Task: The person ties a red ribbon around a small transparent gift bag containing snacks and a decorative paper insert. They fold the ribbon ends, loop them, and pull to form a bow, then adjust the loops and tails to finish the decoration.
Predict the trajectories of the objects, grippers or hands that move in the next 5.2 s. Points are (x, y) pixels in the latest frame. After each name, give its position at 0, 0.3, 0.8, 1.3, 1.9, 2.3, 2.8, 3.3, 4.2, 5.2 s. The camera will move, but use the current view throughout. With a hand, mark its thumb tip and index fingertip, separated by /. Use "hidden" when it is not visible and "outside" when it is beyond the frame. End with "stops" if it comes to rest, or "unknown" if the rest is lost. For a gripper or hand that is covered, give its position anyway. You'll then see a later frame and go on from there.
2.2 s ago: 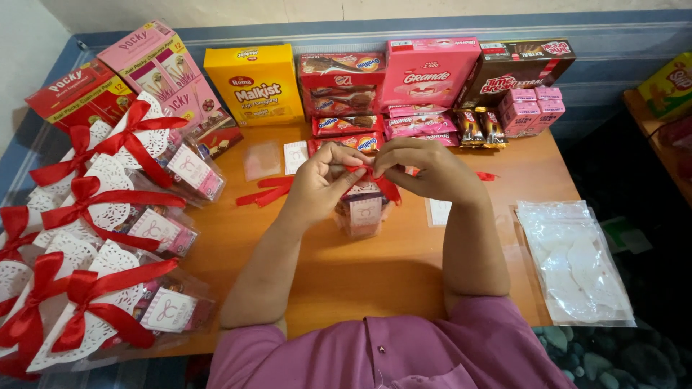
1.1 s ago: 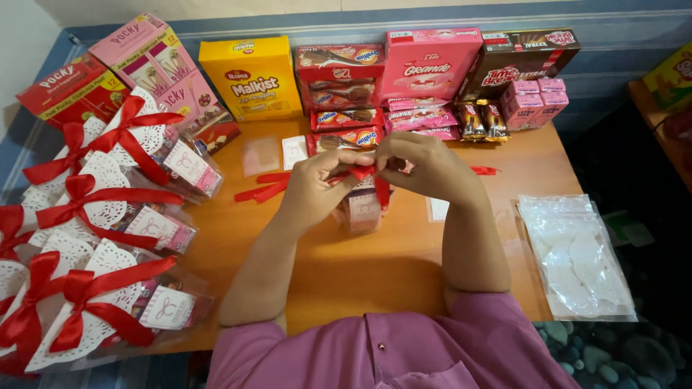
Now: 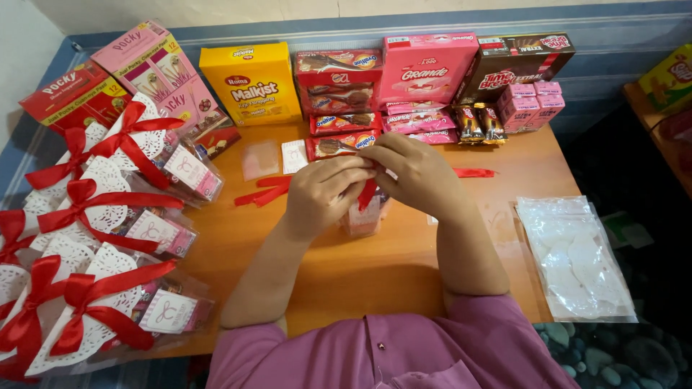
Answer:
red satin ribbon: (370, 186) (378, 186) (381, 180) (378, 176) (373, 167) (375, 164) (374, 167) (376, 168) (375, 165) (377, 171)
left hand: (371, 168)/(372, 175) (368, 169)/(369, 176) (368, 180)/(373, 182) (360, 178)/(367, 175) (358, 176)/(356, 180) (353, 175)/(344, 182) (346, 175)/(334, 188) (346, 182)/(331, 192) (344, 183)/(340, 179) (339, 180)/(328, 186)
right hand: (378, 165)/(362, 153) (383, 164)/(362, 152) (381, 162)/(366, 157) (379, 167)/(374, 160) (388, 155)/(386, 150) (399, 150)/(393, 144) (406, 152)/(399, 151) (408, 157)/(403, 156) (398, 157)/(391, 151) (402, 167)/(394, 165)

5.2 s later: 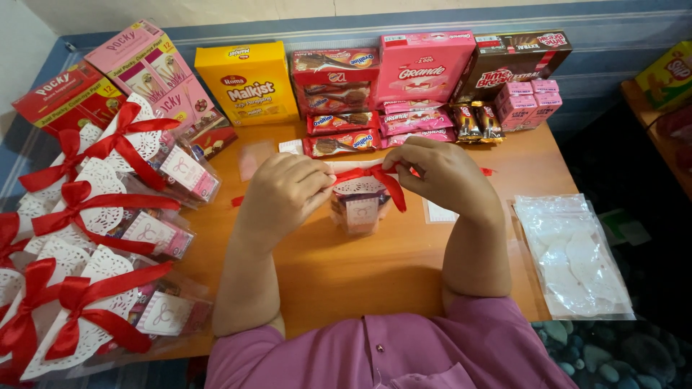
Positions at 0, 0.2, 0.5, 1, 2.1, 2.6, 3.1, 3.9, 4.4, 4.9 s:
red satin ribbon: (373, 171) (370, 166) (367, 163) (354, 176) (366, 163) stops
left hand: (335, 180)/(324, 186) (331, 186)/(328, 178) (318, 181)/(324, 169) (337, 212)/(346, 204) (332, 186)/(333, 177) (333, 169)/(334, 161) (338, 177)/(335, 163) (331, 170)/(335, 176) (334, 169)/(346, 165) (337, 168)/(348, 165)
right hand: (398, 166)/(391, 164) (398, 169)/(391, 163) (388, 164)/(384, 156) (366, 178)/(360, 164) (396, 162)/(392, 152) (399, 154)/(391, 153) (401, 158)/(390, 163) (395, 162)/(388, 155) (401, 158)/(386, 161) (392, 157)/(386, 152)

